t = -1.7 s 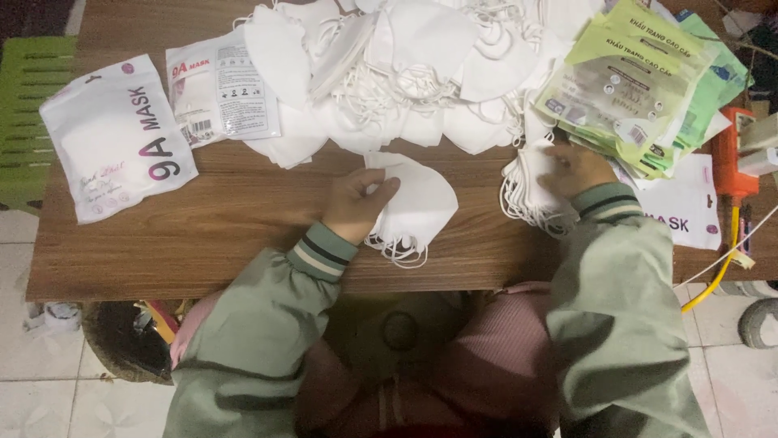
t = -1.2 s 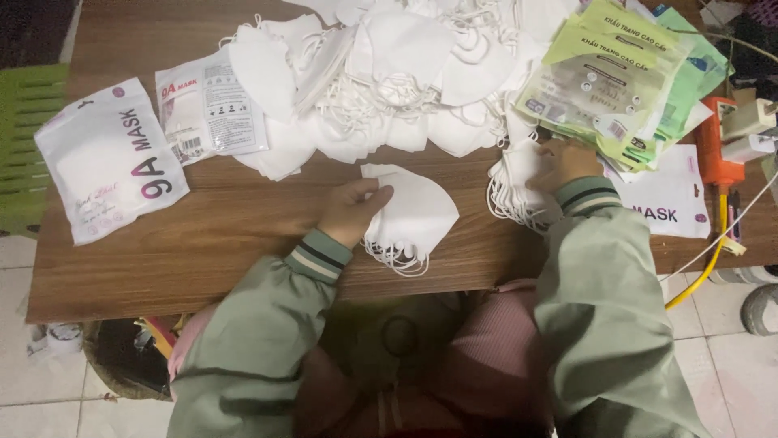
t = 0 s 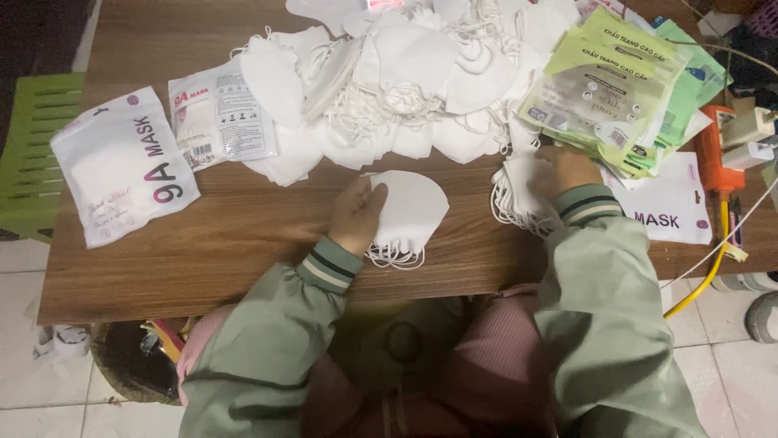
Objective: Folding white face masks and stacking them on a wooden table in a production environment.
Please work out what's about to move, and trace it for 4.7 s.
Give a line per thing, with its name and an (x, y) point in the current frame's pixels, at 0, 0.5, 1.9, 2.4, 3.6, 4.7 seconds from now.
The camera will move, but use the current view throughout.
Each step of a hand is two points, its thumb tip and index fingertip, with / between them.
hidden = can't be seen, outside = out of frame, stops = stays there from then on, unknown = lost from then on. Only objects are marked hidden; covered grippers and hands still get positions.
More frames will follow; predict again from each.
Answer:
stack of white face masks: (405, 215) (407, 217) (402, 216) (397, 224) (411, 229) (361, 188)
thick stack of white face masks: (523, 192) (521, 192) hidden (546, 185) stops
white folded face mask: hidden hidden (484, 190) (430, 219) (428, 226) hidden
left hand: (387, 181)/(386, 178) (387, 185)/(387, 179) (384, 186)/(385, 181) (401, 189)/(403, 183) (405, 210)/(395, 172) (346, 173)/(346, 157)
right hand: (539, 182)/(537, 157) (533, 189)/(539, 172) (500, 156)/(504, 147) (434, 191)/(435, 184) (424, 193)/(420, 191) (464, 217)/(460, 193)

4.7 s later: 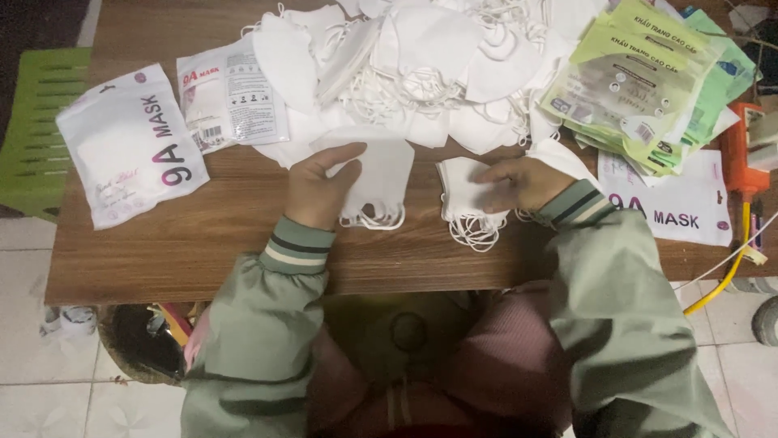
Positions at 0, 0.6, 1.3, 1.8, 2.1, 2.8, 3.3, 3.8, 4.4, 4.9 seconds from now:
stack of white face masks: (374, 178) (383, 187) (403, 201) (398, 192) (396, 191) (404, 202) (407, 208) (403, 198) (403, 198) (388, 187)
small stack of white face masks: (469, 198) (466, 203) (474, 228) (466, 204) (470, 203) (492, 225) stops
white folded face mask: hidden hidden hidden hidden (463, 187) (434, 215) (429, 219) hidden hidden hidden
left hand: (359, 161)/(360, 144) (382, 170)/(384, 164) (405, 179)/(399, 174) (386, 176)/(380, 175) (380, 176)/(379, 174) (403, 181)/(396, 176) (409, 184)/(407, 181) (391, 178)/(382, 175) (390, 177)/(383, 175) (383, 170)/(377, 166)
right hand: (478, 210)/(474, 185) (478, 189)/(480, 164) (439, 189)/(441, 175) (465, 193)/(471, 157) (476, 168)/(469, 156) (436, 186)/(437, 175) (431, 186)/(432, 180) (463, 178)/(464, 158) (472, 181)/(470, 167) (465, 178)/(466, 168)

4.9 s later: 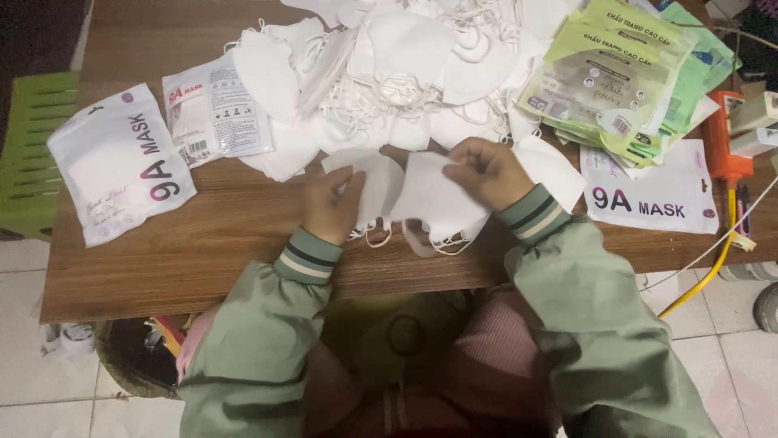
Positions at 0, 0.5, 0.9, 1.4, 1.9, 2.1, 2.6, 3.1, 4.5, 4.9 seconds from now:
stack of white face masks: (372, 190) (389, 207) (392, 205) (378, 197) (374, 194) stops
small stack of white face masks: (452, 234) (452, 234) (452, 234) (447, 210) (449, 188) (452, 184) (447, 182) (444, 179) (442, 196) (429, 162)
white folded face mask: (438, 197) (413, 215) hidden hidden hidden hidden hidden hidden hidden hidden
left hand: (366, 174)/(361, 171) (386, 181)/(386, 181) (381, 184)/(375, 180) (370, 179)/(365, 176) (367, 176)/(363, 174) (367, 176)/(360, 173) stops
right hand: (445, 177)/(445, 167) (417, 188)/(418, 184) (426, 181)/(426, 173) (453, 198)/(463, 174) (462, 170)/(463, 156) (471, 158)/(465, 147) (470, 158)/(461, 149) (470, 138)/(470, 131) (463, 185)/(458, 170) (460, 165)/(455, 159)

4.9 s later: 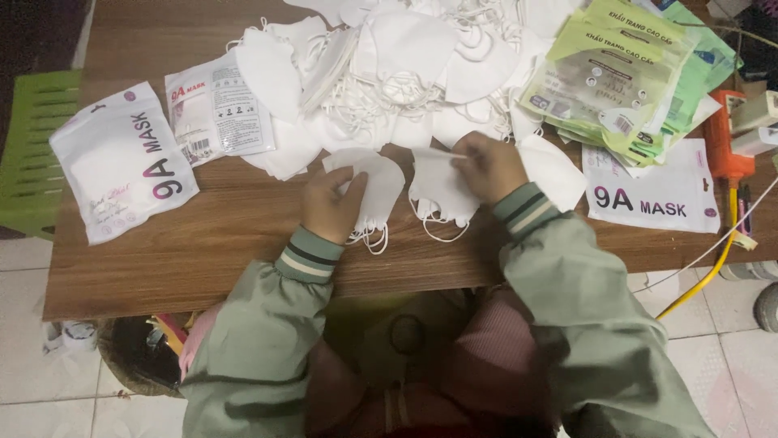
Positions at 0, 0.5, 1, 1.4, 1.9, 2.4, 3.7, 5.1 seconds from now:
stack of white face masks: (372, 191) (387, 205) (396, 210) (391, 201) (389, 201) (376, 193) (376, 198) (399, 226)
small stack of white face masks: (442, 202) (442, 202) (442, 202) (442, 202) (445, 189) hidden (443, 180) hidden
white folded face mask: (442, 183) (422, 212) (412, 218) hidden hidden hidden hidden hidden
left hand: (365, 173)/(358, 170) (381, 180)/(375, 178) (393, 184)/(385, 180) (386, 178)/(374, 174) (381, 176)/(373, 172) (362, 172)/(354, 170) (354, 172)/(349, 168) (396, 199)/(388, 194)
right hand: (461, 162)/(456, 156) (424, 186)/(422, 176) (413, 190)/(411, 186) (446, 181)/(453, 155) (450, 188)/(452, 173) (465, 149)/(467, 144) (449, 184)/(458, 169) (411, 220)/(416, 211)

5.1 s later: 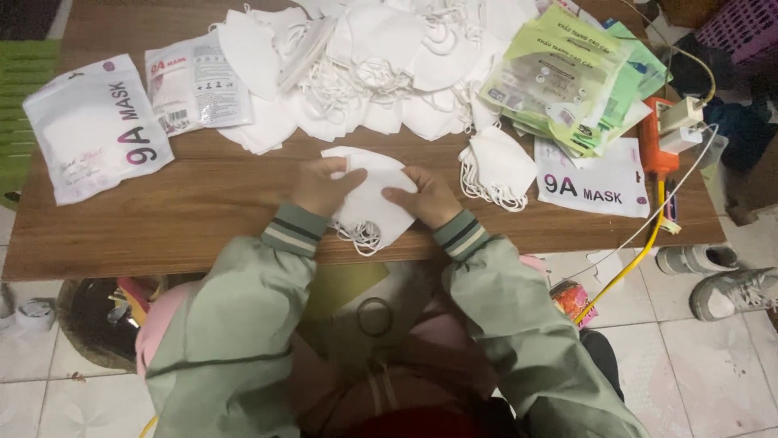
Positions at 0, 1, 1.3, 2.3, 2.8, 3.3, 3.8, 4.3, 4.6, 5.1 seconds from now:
stack of white face masks: (370, 197) (448, 194) (455, 188) (368, 223) stops
thick stack of white face masks: (497, 168) (509, 164) (507, 167) (503, 150) stops
left hand: (367, 170)/(360, 168) (438, 168)/(423, 167) (439, 166)/(424, 154) (341, 193)/(352, 192) (347, 194)/(347, 195) (341, 196)/(344, 193) (344, 196)/(345, 193) (348, 198)/(356, 197) (350, 198)/(356, 195) (345, 197)/(350, 193)
right hand: (381, 191)/(385, 184) (489, 185)/(516, 158) (497, 184)/(518, 162) (379, 201)/(383, 191) (405, 188)/(429, 151) (428, 185)/(450, 146) (449, 162)/(454, 157) (389, 201)/(395, 195) (381, 206)/(387, 201) (425, 182)/(447, 154)

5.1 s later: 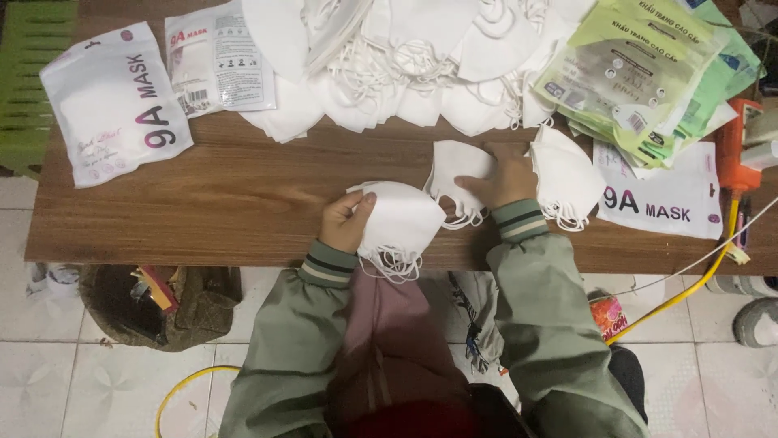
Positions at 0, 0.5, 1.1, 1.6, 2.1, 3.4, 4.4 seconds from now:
small stack of white face masks: (461, 179) (461, 179) (466, 177) (462, 182) (473, 158) (473, 158) (460, 172)
white folded face mask: hidden (484, 148) (470, 173) (467, 182) (462, 200) (402, 208) hidden
left hand: (370, 193)/(377, 188) (372, 195)/(377, 190) (373, 200)/(359, 168) (379, 201)/(382, 191) (376, 189)/(378, 183) (369, 189)/(377, 190) (376, 191)/(383, 191)
right hand: (459, 181)/(486, 150) (499, 152)/(508, 144) (496, 163)/(499, 152) (485, 173)/(493, 161) (476, 165)/(482, 156) (425, 192)/(430, 185) (465, 169)/(485, 142)

